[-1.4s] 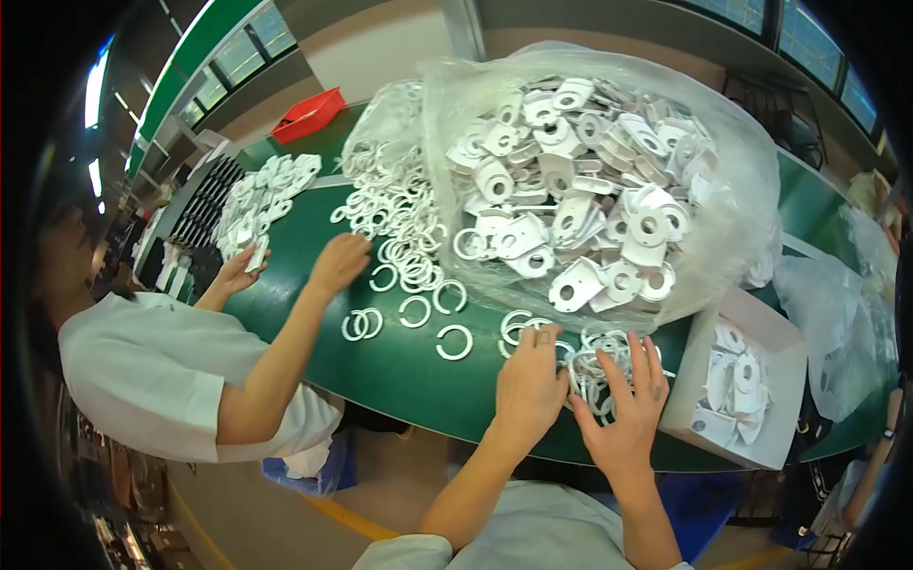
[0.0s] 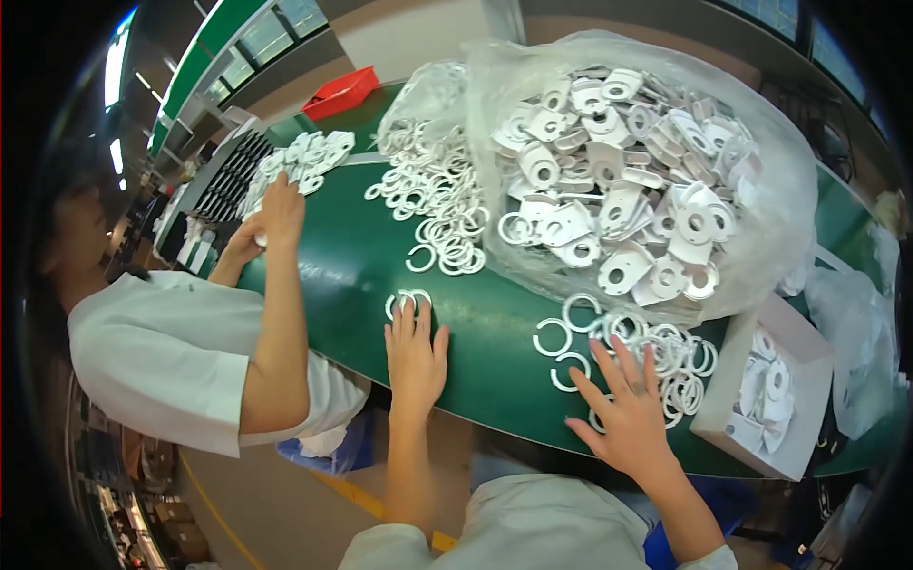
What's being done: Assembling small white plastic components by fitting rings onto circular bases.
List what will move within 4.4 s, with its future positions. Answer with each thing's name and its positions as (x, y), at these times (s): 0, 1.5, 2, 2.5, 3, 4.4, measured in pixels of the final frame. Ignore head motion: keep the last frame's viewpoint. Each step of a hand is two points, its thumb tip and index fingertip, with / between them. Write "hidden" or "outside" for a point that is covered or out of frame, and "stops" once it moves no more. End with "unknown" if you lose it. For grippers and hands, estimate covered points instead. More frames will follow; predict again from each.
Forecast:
white plastic base: (623, 269) (623, 269) (603, 242) (667, 380) (662, 379) (605, 436)
white split ring: hidden hidden hidden (563, 350) (563, 350) (581, 393)
white round plastic insert: hidden hidden hidden (695, 398) (661, 397) (598, 426)
left hand: (443, 331)/(423, 304) (543, 318)/(540, 296) (594, 249)/(588, 236) (645, 387)/(654, 368) (640, 396)/(642, 362) (576, 372)/(587, 367)
right hand: (586, 414)/(586, 373) (838, 302)/(836, 293) (869, 373)/(866, 370) (703, 412)/(705, 392) (651, 449)/(667, 415) (629, 426)/(608, 418)

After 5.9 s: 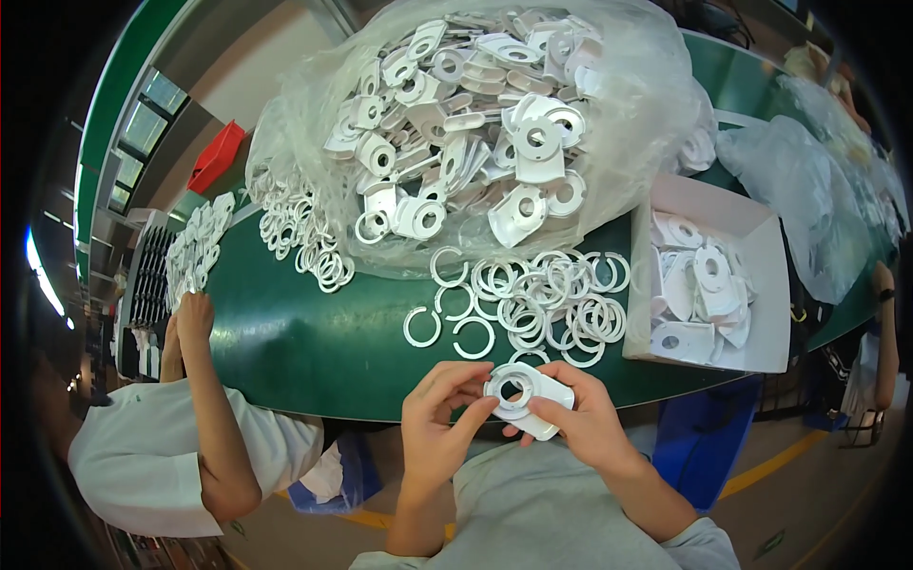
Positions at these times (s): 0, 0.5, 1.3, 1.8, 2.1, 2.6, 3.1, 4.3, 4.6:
white plastic base: (529, 398) (536, 396) (529, 388) (539, 390) (535, 396) (538, 397) (550, 403) (537, 409) (545, 414)
white split ring: (512, 390) (518, 387) (515, 372) (524, 375) (520, 384) (525, 385) (540, 391) (530, 398) (533, 402)
white round plastic insert: (512, 390) (519, 387) (513, 374) (523, 375) (521, 384) (524, 386) (539, 393) (530, 400) (533, 403)
left hand: (493, 398)/(489, 366) (498, 394)/(495, 369) (492, 363)/(490, 351) (497, 375)/(492, 361) (493, 391)/(493, 363) (505, 401)/(494, 369) (515, 400)/(510, 374) (533, 406)/(523, 376) (524, 418)/(520, 372)
right hand: (529, 403)/(524, 383) (531, 405)/(532, 385) (541, 386)/(520, 365) (533, 397)/(533, 371) (535, 404)/(536, 382) (535, 408)/(540, 387) (535, 405)/(532, 390) (554, 378)/(533, 395) (572, 379)/(533, 402)

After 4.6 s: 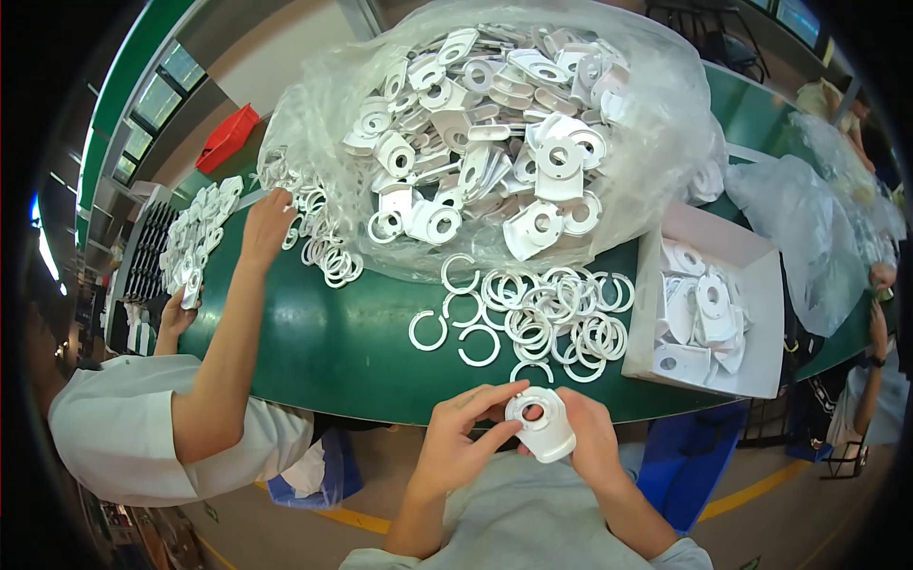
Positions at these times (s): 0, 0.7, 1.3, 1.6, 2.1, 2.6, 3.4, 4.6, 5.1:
white plastic base: (542, 423) (716, 293) stops
white plastic base: (534, 229) (523, 230) (491, 278) (454, 328) (505, 351) (640, 412) (564, 427) (551, 429) (551, 436)
white split ring: (478, 345) (478, 345) (478, 345) (478, 345) (478, 345) (478, 345) (479, 343) (543, 415) (544, 422)
white round plastic insert: hidden hidden hidden hidden hidden (651, 397) (560, 411) (539, 414) (542, 423)
small translucent plastic bag: (799, 232) (799, 232) (780, 222) (785, 232) (797, 242) stops
left hand: (523, 426)/(523, 380) (542, 249)/(534, 222) (464, 295)/(462, 274) (430, 342)/(429, 324) (464, 355)/(467, 334) (595, 404)/(603, 366) (483, 376)/(478, 361) (508, 443)/(522, 429) (516, 435)/(519, 406)
right hand: (574, 390)/(533, 411) (747, 303)/(748, 280) (749, 200)/(748, 190) (735, 196)/(733, 180) (816, 247)/(811, 240) (664, 426)/(667, 413) (567, 423)/(554, 400) (547, 436)/(534, 395) (546, 447)/(534, 411)

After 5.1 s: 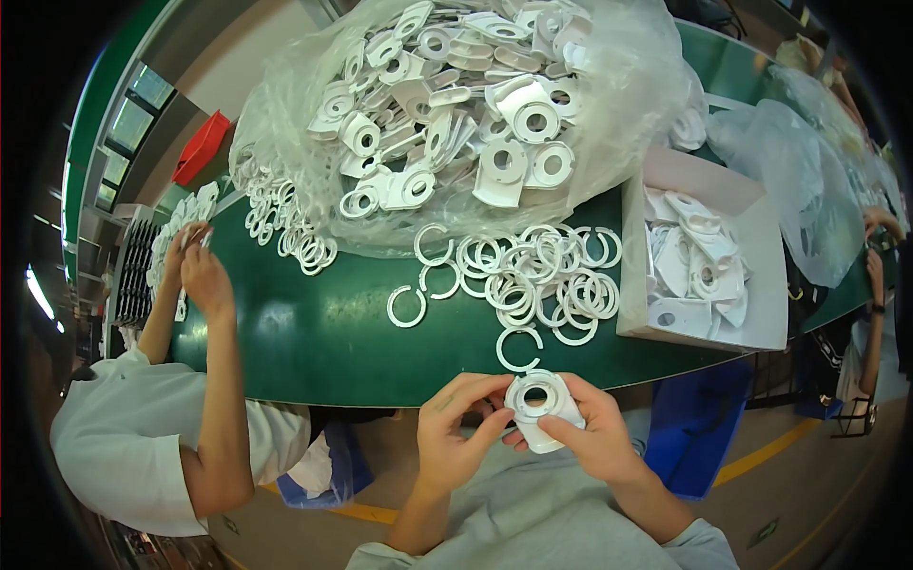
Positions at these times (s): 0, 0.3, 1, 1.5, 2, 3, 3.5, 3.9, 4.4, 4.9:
white plastic base: (544, 409) (542, 413) (533, 405) (539, 402) (550, 401) (542, 407) (534, 418) (541, 409) (768, 274) (670, 233)
white split ring: (535, 395) (531, 399) (524, 385) (532, 382) (540, 385) (540, 389) (537, 400) (534, 392) (769, 260) hidden
white round plastic insert: (535, 396) (533, 400) (524, 388) (530, 386) (543, 390) (541, 396) (536, 406) (531, 397) (765, 265) hidden
left hand: (509, 412)/(508, 379) (508, 414)/(504, 385) (499, 378)/(497, 367) (506, 385)/(503, 372) (514, 396)/(513, 372) (523, 398)/(526, 375) (521, 404)/(520, 390) (528, 410)/(523, 374) (419, 332)/(399, 307) (500, 214)/(475, 179)
right hand: (542, 422)/(525, 384) (540, 424)/(523, 388) (558, 381)/(515, 374) (537, 410)/(523, 370) (548, 408)/(537, 375) (543, 398)/(528, 394) (533, 407)/(520, 414) (572, 371)/(528, 394) (784, 275)/(764, 256) (828, 203)/(819, 201)

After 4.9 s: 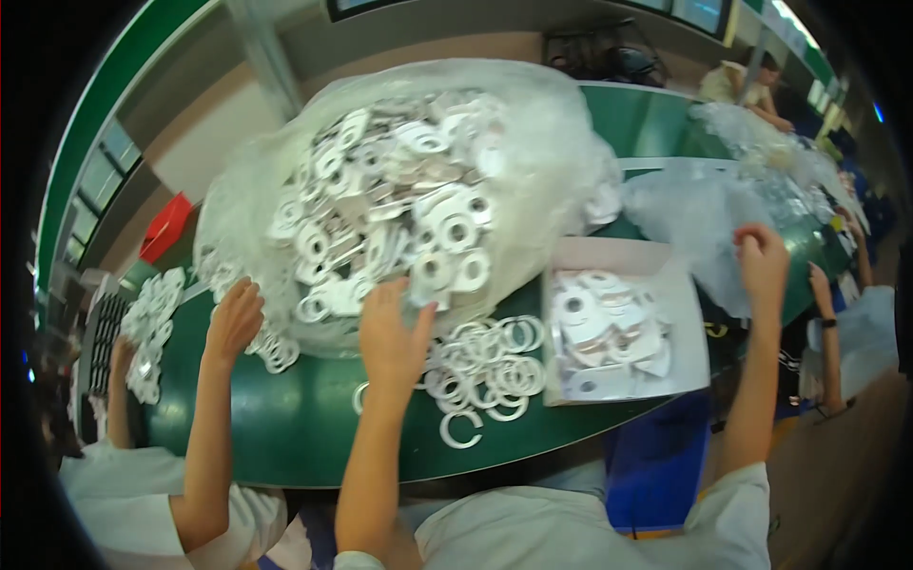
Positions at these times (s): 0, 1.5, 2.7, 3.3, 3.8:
white plastic base: (429, 279) (431, 421) (477, 463) stops
white split ring: (369, 399) (369, 399) (369, 399) (355, 413) (474, 445)
left hand: (431, 315)/(406, 287) (429, 438)/(411, 388) (481, 461)/(470, 431) (360, 427)/(355, 422) (453, 447)/(454, 442)
right hand: (743, 234)/(734, 234) (695, 224)/(692, 215) (500, 457)/(490, 421) (504, 439)/(483, 425) (507, 441)/(479, 425)

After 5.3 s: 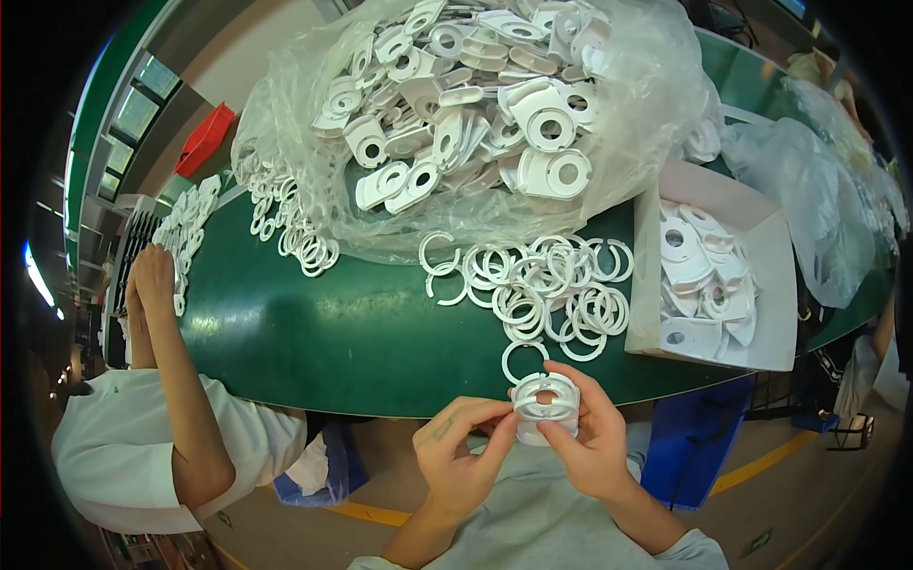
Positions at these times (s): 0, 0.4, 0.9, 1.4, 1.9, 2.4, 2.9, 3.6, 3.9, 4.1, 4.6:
white plastic base: (545, 409) (545, 411) (546, 415) (545, 418) (538, 426) (536, 414) (702, 377) (726, 342) stops
white plastic base: (555, 174) (555, 174) (555, 174) (555, 174) (555, 174) (555, 174) (555, 174) (555, 174) (570, 168) (563, 164) (432, 305)
white split ring: (544, 395) (543, 395) (543, 399) (543, 405) (537, 415) (526, 402) (703, 362) hidden hidden hidden hidden
white split ring: (447, 286) (447, 286) (447, 286) (447, 286) (447, 286) (447, 286) (447, 286) (409, 267) (494, 237) (551, 220) (413, 367)
white round plastic insert: (545, 398) (544, 398) (543, 404) (543, 409) (537, 416) (525, 404) (701, 363) hidden hidden hidden hidden
left hand: (507, 417)/(503, 405) (512, 408)/(510, 379) (518, 410)/(520, 386) (521, 410)/(518, 390) (539, 422)/(535, 387) (509, 406)/(508, 374) (458, 318)/(455, 301) (415, 253)/(418, 241) (551, 207)/(558, 184) (548, 207)/(556, 180) (400, 349)/(411, 314)
right hand: (539, 430)/(546, 366) (541, 428)/(542, 372) (545, 415)/(540, 387) (554, 405)/(541, 395) (555, 401)/(532, 400) (543, 426)/(534, 375) (708, 392)/(727, 335) (840, 269)/(831, 262) (793, 180)/(788, 175) (753, 179)/(762, 164) (732, 157)/(729, 150)

